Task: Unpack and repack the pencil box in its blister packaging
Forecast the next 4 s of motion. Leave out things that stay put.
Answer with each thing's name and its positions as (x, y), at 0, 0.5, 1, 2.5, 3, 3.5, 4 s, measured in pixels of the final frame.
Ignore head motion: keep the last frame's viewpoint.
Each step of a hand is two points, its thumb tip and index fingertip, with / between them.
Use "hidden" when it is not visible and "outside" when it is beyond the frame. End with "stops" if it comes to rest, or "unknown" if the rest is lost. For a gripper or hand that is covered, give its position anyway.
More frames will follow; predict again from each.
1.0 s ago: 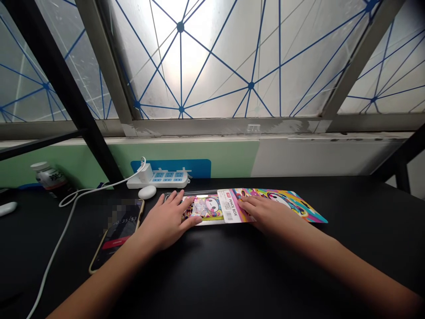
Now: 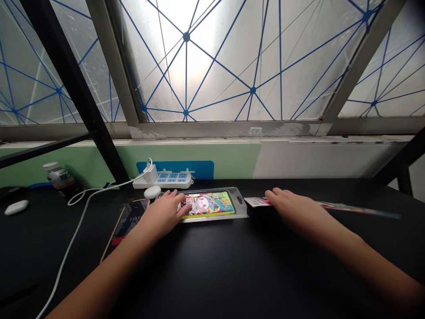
colorful printed backing card: (319, 206) (229, 269) (214, 237) (212, 224) stops
green cartoon pencil box: (206, 205) (212, 201) (213, 201) (202, 201) (218, 242) (210, 251) (215, 255)
clear plastic blister tray: (207, 206) (213, 201) (216, 200) (207, 202) stops
left hand: (191, 205)/(186, 201) (199, 211)/(194, 194) (200, 213)/(195, 194) (194, 202)/(190, 184) (189, 255)/(201, 239) (185, 274)/(176, 237) (189, 275)/(172, 231)
right hand: (283, 204)/(268, 204) (192, 291)/(185, 270) (185, 258)/(182, 237) (218, 207)/(220, 190) (254, 244)/(239, 232) (239, 274)/(228, 240) (253, 256)/(240, 225)

